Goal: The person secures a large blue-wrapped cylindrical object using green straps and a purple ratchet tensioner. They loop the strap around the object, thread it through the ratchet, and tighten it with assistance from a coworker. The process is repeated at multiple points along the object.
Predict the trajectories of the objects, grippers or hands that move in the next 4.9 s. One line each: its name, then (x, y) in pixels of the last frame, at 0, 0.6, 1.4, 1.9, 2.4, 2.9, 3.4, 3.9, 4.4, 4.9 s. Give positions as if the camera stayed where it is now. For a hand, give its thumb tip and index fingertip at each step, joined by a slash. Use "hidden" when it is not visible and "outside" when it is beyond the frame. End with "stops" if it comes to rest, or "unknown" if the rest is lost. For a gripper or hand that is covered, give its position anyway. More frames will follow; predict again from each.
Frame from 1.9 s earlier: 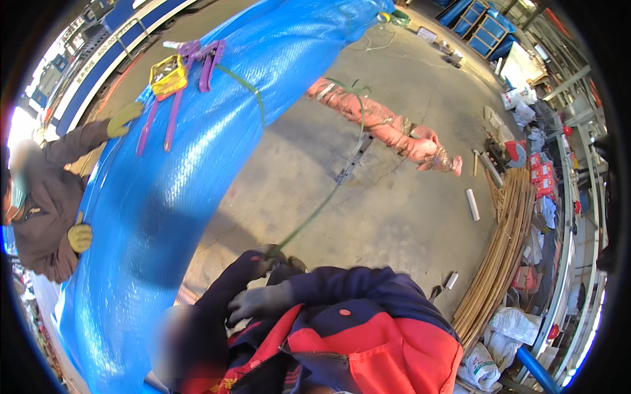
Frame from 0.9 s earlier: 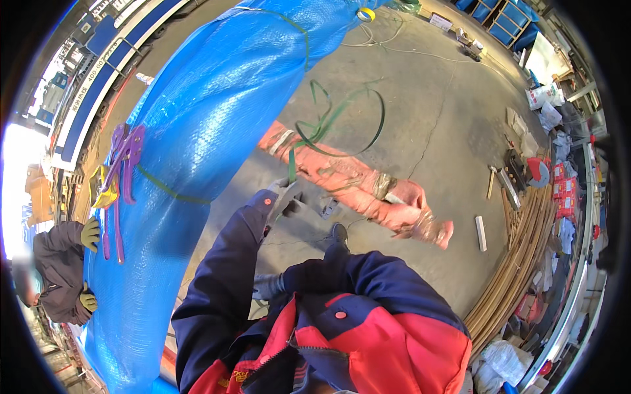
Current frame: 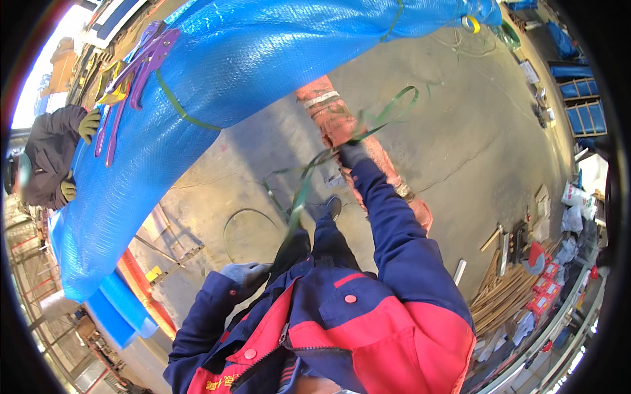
green plastic strap: (320, 160) (244, 131) (304, 309) (255, 252) (105, 308) (146, 299) (98, 277) (201, 289) (215, 282) (154, 298)
left hand: (255, 281)/(262, 273) (120, 258)/(113, 251) (250, 262)/(241, 235) (164, 292)/(160, 285) (62, 351)/(51, 340) (126, 304)/(121, 302) (120, 334)/(109, 330) (183, 342)/(131, 329) (191, 321)/(188, 317) (157, 295)/(155, 290)
right hand: (343, 143)/(347, 147) (573, 153)/(571, 163) unknown

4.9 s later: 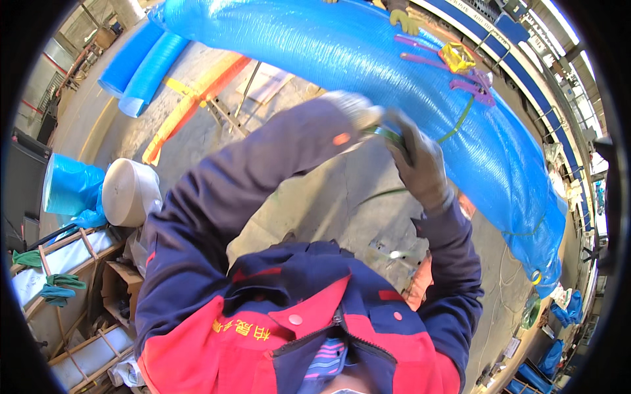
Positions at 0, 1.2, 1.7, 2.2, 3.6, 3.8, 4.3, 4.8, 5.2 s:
green plastic strap: (385, 133) (406, 108) (547, 49) (538, 53) (399, 77) (408, 79) (328, 96) (349, 65) (451, 86)
left hand: (366, 130)/(367, 127) (240, 73)/(242, 69) outside unknown
right hand: (393, 148)/(400, 114) (561, 262)/(567, 255) (513, 338)/(509, 342) (433, 289)/(428, 290) (428, 229)/(424, 232) (431, 228)/(427, 230) (412, 214)/(413, 212) (315, 138)/(311, 131) (374, 129)/(362, 129)

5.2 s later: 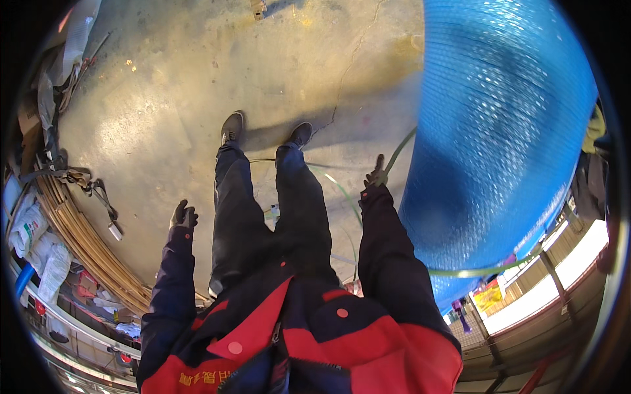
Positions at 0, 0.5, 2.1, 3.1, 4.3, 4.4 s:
green plastic strap: (463, 273) (453, 247) (487, 216) (556, 193) (544, 186) (541, 183)
purple ratchet tensioner: (460, 313) (460, 313) (445, 287) (539, 165) (520, 148) (519, 148)
left hand: (190, 208)/(185, 201) (364, 131)/(367, 86) (469, 6)/(459, 5) (548, 105)/(551, 95) (541, 104)/(534, 105) (534, 102)/(528, 103)
right hand: (389, 162)/(380, 150) (375, 124)/(378, 118) (459, 312)/(437, 300) (557, 216)/(558, 198) (531, 179)/(535, 177) (530, 179)/(532, 175)

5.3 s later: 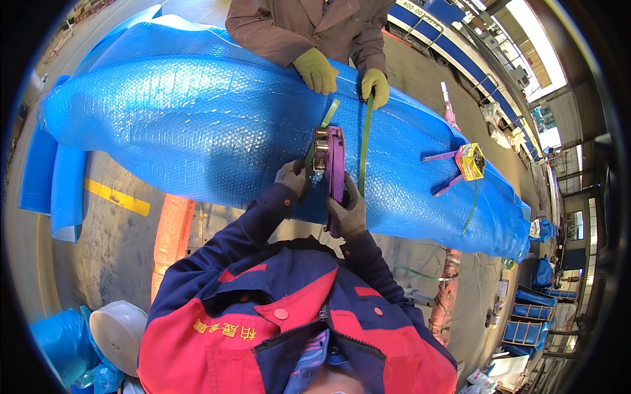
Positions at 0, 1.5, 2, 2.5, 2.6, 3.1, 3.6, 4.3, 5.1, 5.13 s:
green plastic strap: (364, 146) (322, 157) (355, 77) (325, 125) (328, 123) (333, 113) (317, 98) (325, 88) (328, 94) (328, 95)
purple ratchet tensioner: (331, 167) (329, 190) (343, 150) (344, 150) (344, 150) (343, 152) (342, 157) (335, 140) (342, 140) (342, 140)
left hand: (306, 166)/(309, 170) (326, 148)/(329, 148) (331, 151)/(333, 155) (320, 145)/(332, 151) (312, 135)/(335, 147) (332, 152)/(335, 152) (311, 120)/(306, 114) (315, 107)/(315, 95) (320, 125)/(325, 107) (321, 125)/(324, 106)
right hand: (330, 200)/(341, 174) (317, 98)/(321, 106) (363, 94)/(356, 91) (313, 199)/(307, 192) (317, 207)/(318, 198) (341, 167)/(364, 141) (337, 146)/(347, 135) (334, 108)/(339, 110) (342, 113)/(342, 114) (341, 113)/(342, 115)

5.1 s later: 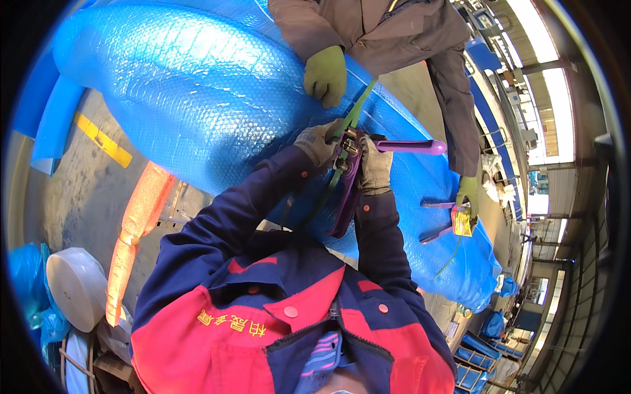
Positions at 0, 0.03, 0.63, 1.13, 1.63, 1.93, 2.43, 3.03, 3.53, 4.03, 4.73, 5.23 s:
green plastic strap: (355, 110) (354, 111) (357, 110) (359, 112) (355, 112) (355, 111) (356, 113) (367, 125) (360, 126) (360, 122) (368, 110) (368, 110)
purple ratchet tensioner: (352, 163) (352, 163) (354, 160) (353, 158) (355, 156) (349, 151) (341, 148) (354, 163) (341, 174) (345, 176) (353, 167) (354, 163)
left hand: (335, 141)/(347, 123) (336, 140)/(346, 122) (350, 150)/(355, 135) (346, 148)/(351, 136) (349, 143)/(355, 138) (350, 145)/(352, 148) (346, 166)/(328, 137) (359, 213)/(347, 164) (339, 211)/(328, 179) (332, 209)/(321, 181) (336, 209)/(333, 190) (338, 204)/(337, 186)
right hand: (361, 135)/(361, 136) (361, 135)/(361, 137) (360, 133)/(361, 135) (357, 150)/(362, 138) (365, 132)/(365, 138) (362, 123)/(368, 127) (353, 124)/(361, 120) (368, 133)/(371, 136) (355, 133)/(362, 131) (354, 163)/(362, 160) (398, 113)/(396, 126) (404, 107)/(395, 116)

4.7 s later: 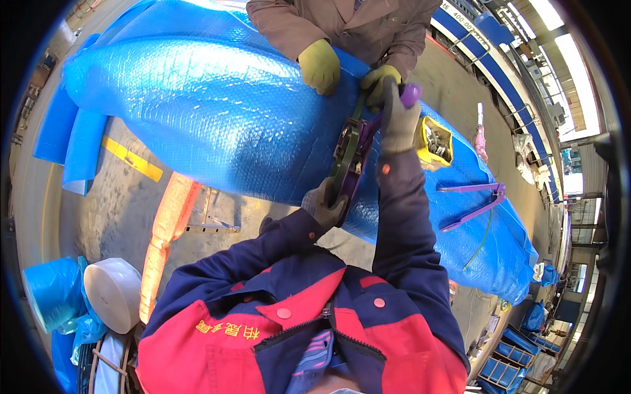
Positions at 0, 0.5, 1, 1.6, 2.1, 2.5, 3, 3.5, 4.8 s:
purple ratchet tensioner: (352, 156) (355, 152) (354, 149) (355, 153) (358, 144) (357, 156) (357, 151) stops
left hand: (344, 199)/(341, 181) (347, 195)/(345, 177) (349, 192)/(346, 177) (357, 192)/(356, 175) (358, 184)/(354, 173) (358, 192)/(355, 173) (359, 194)/(353, 175) (355, 196)/(351, 174) (363, 194)/(357, 171)
right hand: (384, 94)/(384, 107) (393, 87)/(387, 98) (389, 102)/(383, 104) (366, 153)/(369, 161) (386, 102)/(386, 114) (356, 164)/(361, 167) (369, 146)/(375, 158) (365, 153)/(371, 158) (345, 171)/(353, 176)

